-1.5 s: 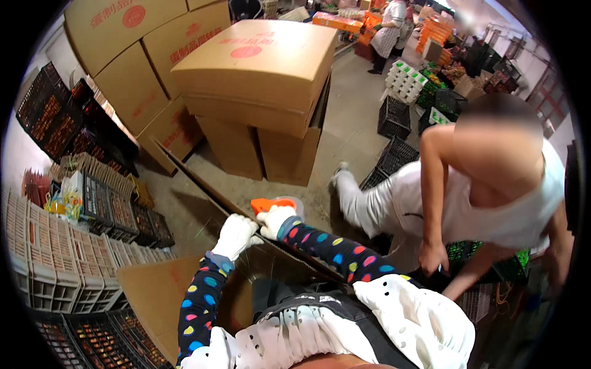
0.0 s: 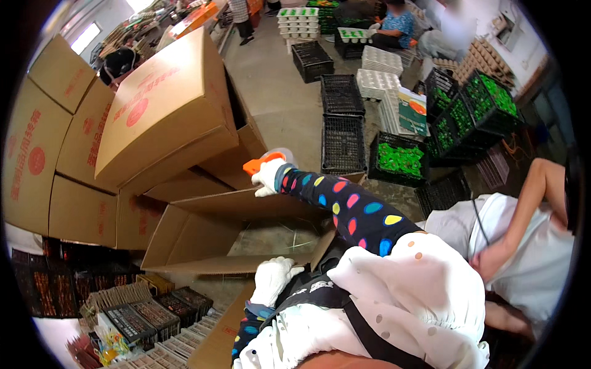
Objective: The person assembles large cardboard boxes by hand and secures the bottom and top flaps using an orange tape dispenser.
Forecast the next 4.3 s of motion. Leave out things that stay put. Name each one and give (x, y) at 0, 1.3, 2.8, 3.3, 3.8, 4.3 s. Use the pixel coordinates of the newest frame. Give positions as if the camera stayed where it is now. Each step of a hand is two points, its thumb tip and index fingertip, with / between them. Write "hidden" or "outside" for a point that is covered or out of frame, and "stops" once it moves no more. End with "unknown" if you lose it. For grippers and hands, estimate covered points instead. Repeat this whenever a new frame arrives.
orange tape dispenser: (266, 162) (286, 167) (244, 159) (237, 171) stops
large brown cardboard box: (238, 231) (243, 240) (250, 235) (261, 239) (253, 243) (233, 253)
left hand: (304, 269)/(290, 267) (301, 274)/(293, 266) (319, 275)/(307, 270) (364, 214)/(343, 201) (323, 238)/(302, 233) (165, 257)/(153, 258)
right hand: (258, 194)/(258, 184) (281, 196)/(282, 187) (242, 186)/(243, 179) (241, 198)/(240, 189) (241, 196)/(241, 189) (243, 190)/(241, 181)

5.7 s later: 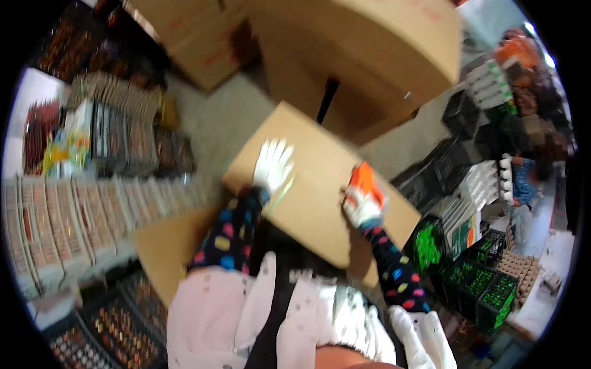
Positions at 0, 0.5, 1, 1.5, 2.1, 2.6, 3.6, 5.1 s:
orange tape dispenser: (366, 185) (414, 225) (397, 253) (418, 234) (427, 221) (413, 250) (304, 177) (302, 177)
large brown cardboard box: (319, 192) (329, 197) (327, 201) (317, 199) (312, 201) (321, 193) (332, 195) (301, 198)
thin green strap piece: (280, 195) (280, 195) (280, 195) (280, 195) (280, 195) (280, 195) (280, 195) (267, 196)
left hand: (290, 164)/(290, 148) (267, 154)/(235, 137) (262, 160)/(234, 146) (256, 151)/(230, 138) (262, 158)/(234, 149) (265, 148)/(240, 134) (271, 157)/(247, 138) (267, 206)/(258, 190)
right hand: (346, 204)/(347, 189) (410, 226)/(414, 221) (402, 243)/(402, 242) (418, 238)/(430, 224) (432, 213)/(436, 210) (415, 232)/(417, 231) (311, 176)/(314, 161) (310, 172)/(309, 166)

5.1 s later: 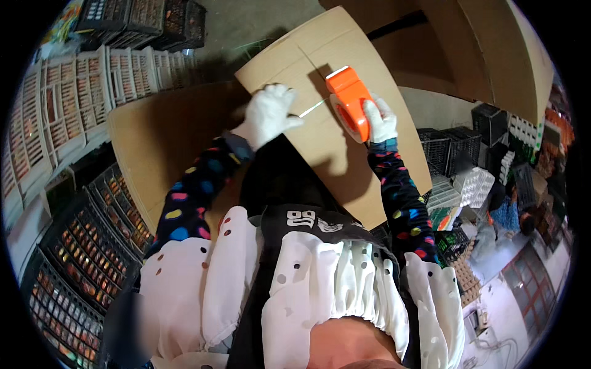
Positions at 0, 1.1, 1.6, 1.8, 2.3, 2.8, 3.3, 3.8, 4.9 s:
orange tape dispenser: (351, 101) (345, 106) (345, 108) (341, 110) (340, 109) (341, 112) (351, 125) (353, 117) (346, 122)
large brown cardboard box: (342, 125) (361, 125) (359, 121) (358, 121) (358, 121) (361, 126) (336, 123) (345, 110) (344, 121)
left hand: (296, 118)/(292, 96) (185, 115)/(180, 106) (332, 70)/(336, 84) (327, 72)/(333, 86) (323, 72)/(330, 86) (324, 79)/(322, 83) (271, 16)/(267, 22) (278, 27)/(269, 33) (284, 51)/(277, 34)
right hand: (364, 102)/(361, 94) (355, 108)/(356, 98) (355, 111)/(356, 100) (352, 113)/(355, 101) (350, 111)/(351, 100) (349, 117)/(352, 103) (357, 128)/(362, 114) (360, 123)/(364, 114) (353, 128)/(357, 118)

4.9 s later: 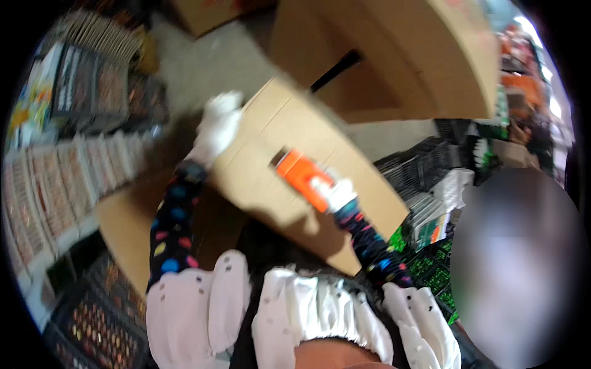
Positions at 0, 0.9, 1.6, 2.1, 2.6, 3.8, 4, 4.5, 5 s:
orange tape dispenser: (305, 178) (414, 267) (383, 249) (372, 242) (380, 244) (367, 224) hidden hidden hidden
large brown cardboard box: (303, 177) (317, 194) (320, 198) (342, 194) (348, 206) (308, 179) (316, 180) (316, 183) outside
left hand: (238, 124)/(230, 108) (265, 143)/(260, 119) (283, 156)/(276, 134) (366, 243)/(376, 226) (366, 249)/(377, 230) (274, 151)/(261, 126) (237, 115)/(220, 108) (228, 96)/(203, 106) unknown
right hand: (312, 182)/(315, 171) (419, 270)/(419, 254) (385, 250)/(387, 240) (375, 232)/(377, 230) (383, 246)/(389, 237) (370, 224)/(373, 220) (367, 224)/(368, 221) (373, 241)/(374, 238) (435, 177)/(434, 158)

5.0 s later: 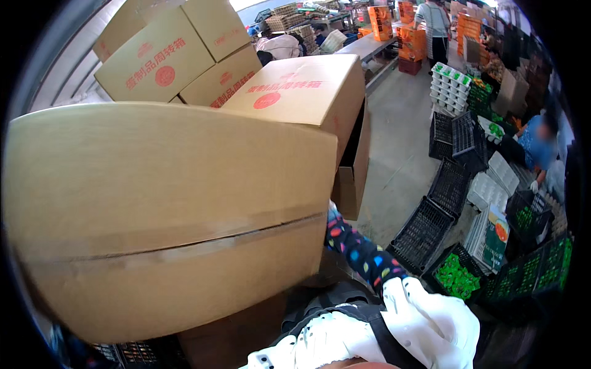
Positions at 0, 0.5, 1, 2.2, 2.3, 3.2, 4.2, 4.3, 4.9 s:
orange tape dispenser: hidden hidden (366, 123) (388, 284) (387, 284) (347, 307) (362, 306) (369, 302) (389, 304)
large brown cardboard box: (175, 221) (214, 91) (308, 64) stops
large brown cardboard box: (231, 341) (231, 341) (231, 341) (231, 341) (231, 341) outside (199, 343) (201, 333) (231, 289)
left hand: (26, 200)/(31, 200) (63, 157)/(52, 160) (235, 85)/(215, 61) (213, 337)/(200, 337) (219, 349)/(206, 351) outside (212, 344)/(210, 350) (206, 332)/(205, 339) (199, 260)/(201, 264)
right hand: (306, 194)/(304, 186) (371, 58)/(376, 48) (369, 120)/(371, 110) (385, 274)/(383, 270) (387, 275)/(386, 271) (344, 301)/(347, 293) (358, 299)/(362, 291) (366, 296)/(370, 287) (384, 295)/(387, 288)

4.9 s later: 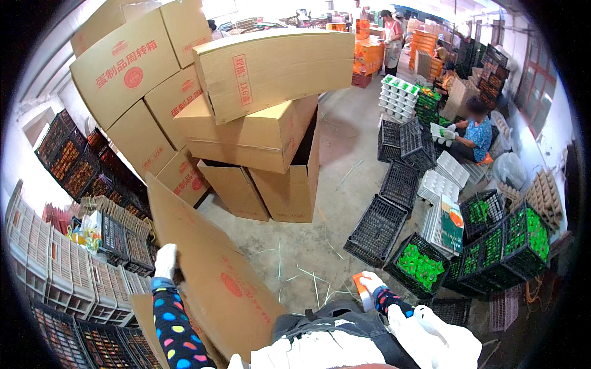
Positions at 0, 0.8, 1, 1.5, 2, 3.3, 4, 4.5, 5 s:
orange tape dispenser: (363, 288) (343, 282) (335, 285) (331, 273) (305, 254) (345, 227) (327, 197) (291, 186) (274, 194)
large brown cardboard box: (212, 272) (229, 273) (223, 268) (231, 263) (266, 272) (291, 251) (281, 262) (273, 269) (271, 261)
left hand: (172, 253)/(174, 258) (250, 303)/(235, 291) (251, 330)/(247, 298) (258, 297)/(255, 284) (339, 306)/(330, 296) (255, 267)/(237, 249) (260, 288)/(256, 282) (284, 306)/(278, 298) (247, 290)/(249, 291)
right hand: (356, 280)/(358, 273) (337, 278)/(337, 270) (332, 282)/(332, 274) (328, 272)/(325, 267) (294, 273)/(301, 265) (330, 243)/(332, 239) (318, 210)/(321, 203) (282, 204)/(282, 197) (261, 211)/(261, 206)

